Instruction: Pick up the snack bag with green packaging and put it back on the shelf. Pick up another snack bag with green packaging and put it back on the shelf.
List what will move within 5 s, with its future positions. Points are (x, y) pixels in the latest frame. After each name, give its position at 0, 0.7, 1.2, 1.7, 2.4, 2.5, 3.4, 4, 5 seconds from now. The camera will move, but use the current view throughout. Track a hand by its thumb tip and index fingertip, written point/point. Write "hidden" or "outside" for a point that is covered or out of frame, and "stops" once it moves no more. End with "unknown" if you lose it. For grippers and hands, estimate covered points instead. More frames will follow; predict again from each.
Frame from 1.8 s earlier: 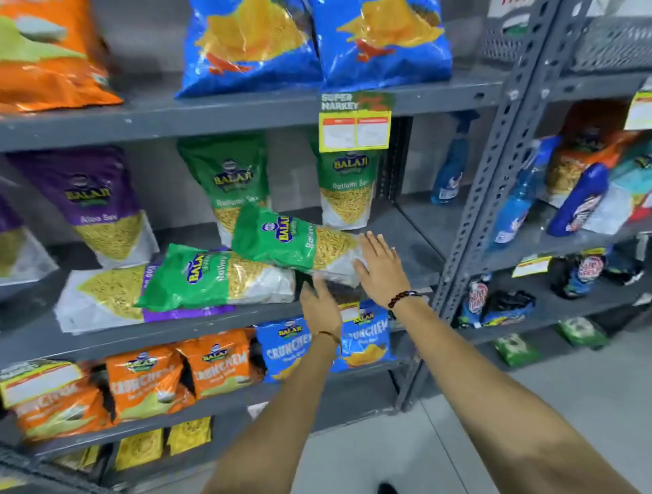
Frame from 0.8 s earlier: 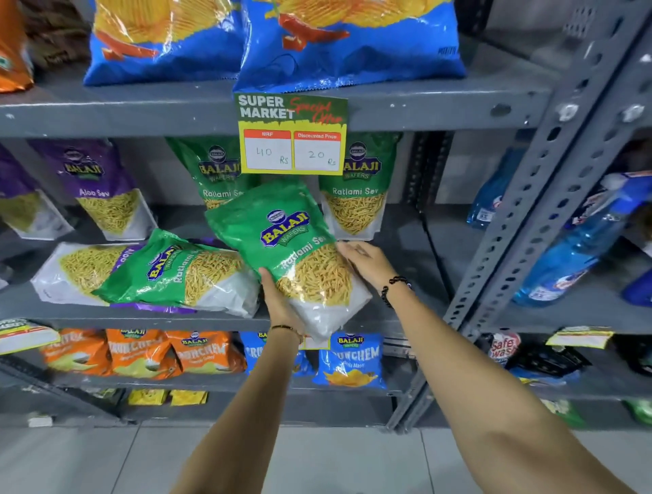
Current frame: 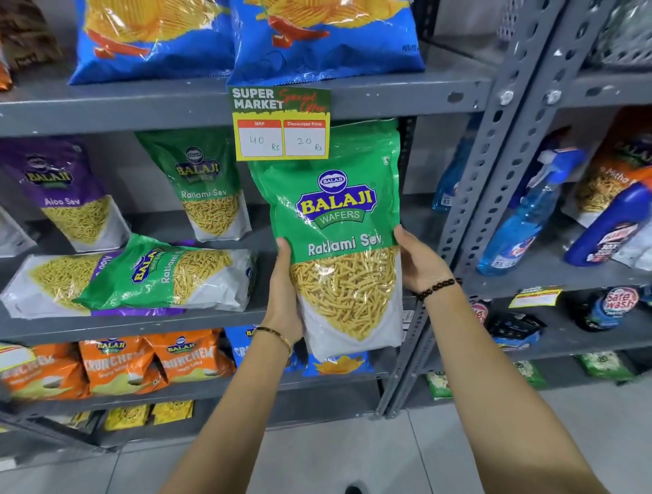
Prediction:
green Balaji Ratlami Sev bag: (338, 241) (343, 215) (347, 219) stops
green Balaji Ratlami Sev bag: (168, 275) (168, 275) (168, 275) (168, 275) (175, 274) (176, 273) (97, 279) (169, 253) (213, 217)
purple Balaji Aloo Sev bag: (66, 281) (66, 281) (66, 281) (66, 281) (66, 281) (66, 281) (66, 281) (66, 281) (82, 279)
left hand: (287, 239)/(322, 239) (305, 211)/(316, 207) (295, 250)/(303, 253) (176, 301)/(202, 314) (159, 294)/(183, 299) (160, 291)/(185, 297) (70, 281)/(92, 288) (135, 256)/(161, 258) (108, 235)/(109, 244)
right hand: (393, 232)/(370, 226) (377, 207)/(369, 199) (374, 232)/(381, 238) (253, 271)/(270, 267) (196, 245)/(213, 253) (195, 248)/(215, 253) (138, 292)/(144, 282) (185, 254)/(201, 252) (236, 263)/(251, 261)

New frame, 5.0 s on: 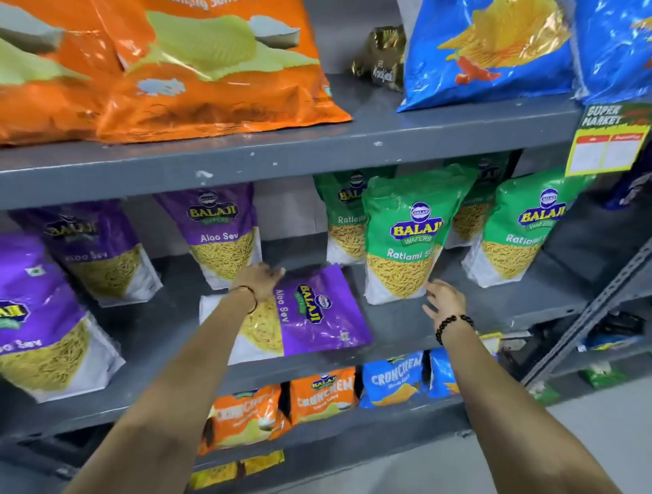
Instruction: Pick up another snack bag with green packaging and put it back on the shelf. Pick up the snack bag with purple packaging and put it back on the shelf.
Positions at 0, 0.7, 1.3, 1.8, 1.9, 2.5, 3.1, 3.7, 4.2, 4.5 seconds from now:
purple Balaji Aloo Sev bag: (287, 316) (267, 339) (220, 331) (153, 355) (167, 344) (208, 285) (215, 286) (207, 292) stops
left hand: (281, 268)/(268, 277) (258, 318)/(255, 317) (219, 355)/(227, 342) (151, 387)/(196, 335) (158, 381)/(201, 334) (202, 320)/(199, 301) (214, 359)/(200, 339) (208, 359)/(195, 347) stops
right hand: (423, 284)/(427, 281) (314, 338)/(317, 352) (282, 320)/(287, 321) (274, 330)/(265, 314) (269, 326)/(265, 307) (271, 282)/(264, 278) (244, 350)/(258, 313) (237, 352)/(252, 322) stops

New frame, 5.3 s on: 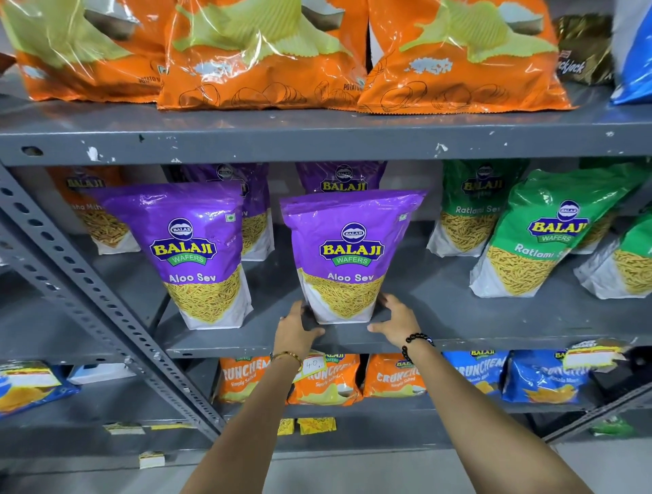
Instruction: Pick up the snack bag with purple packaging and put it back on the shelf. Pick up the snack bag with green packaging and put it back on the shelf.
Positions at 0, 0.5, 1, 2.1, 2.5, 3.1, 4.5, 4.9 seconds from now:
green Balaji Ratlami Sev bag: (542, 236) (542, 236) (542, 236) (538, 257) (538, 253) (532, 251) stops
left hand: (324, 329)/(307, 305) (414, 350)/(400, 321) (501, 295)/(460, 279) (496, 309)/(469, 303) (490, 303)/(474, 298) (481, 297)/(468, 296) (484, 302)/(466, 299) (492, 332)/(460, 313)
right hand: (366, 328)/(378, 297) (474, 343)/(488, 320) (536, 290)/(555, 271) (520, 312)/(526, 291) (524, 308)/(524, 289) (520, 302)/(518, 283) (520, 304)/(518, 287) (555, 333)/(566, 298)

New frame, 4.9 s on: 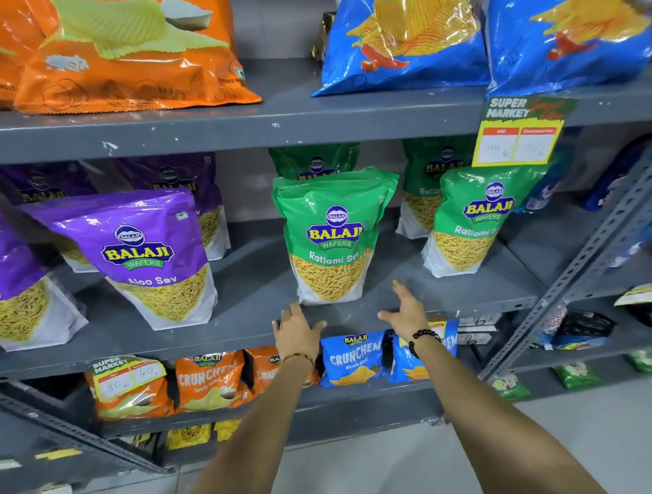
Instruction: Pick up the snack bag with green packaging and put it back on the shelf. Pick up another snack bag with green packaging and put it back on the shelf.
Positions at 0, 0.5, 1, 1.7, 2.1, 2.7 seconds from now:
left hand: (322, 320)/(298, 304) (425, 307)/(404, 287) (458, 268)/(425, 251) (458, 278)/(429, 272) (452, 282)/(430, 271) (453, 281)/(431, 270)
right hand: (379, 315)/(395, 281) (469, 282)/(490, 268) (469, 268)/(477, 245) (478, 280)/(482, 253) (477, 279)/(481, 254) (477, 280)/(479, 258)

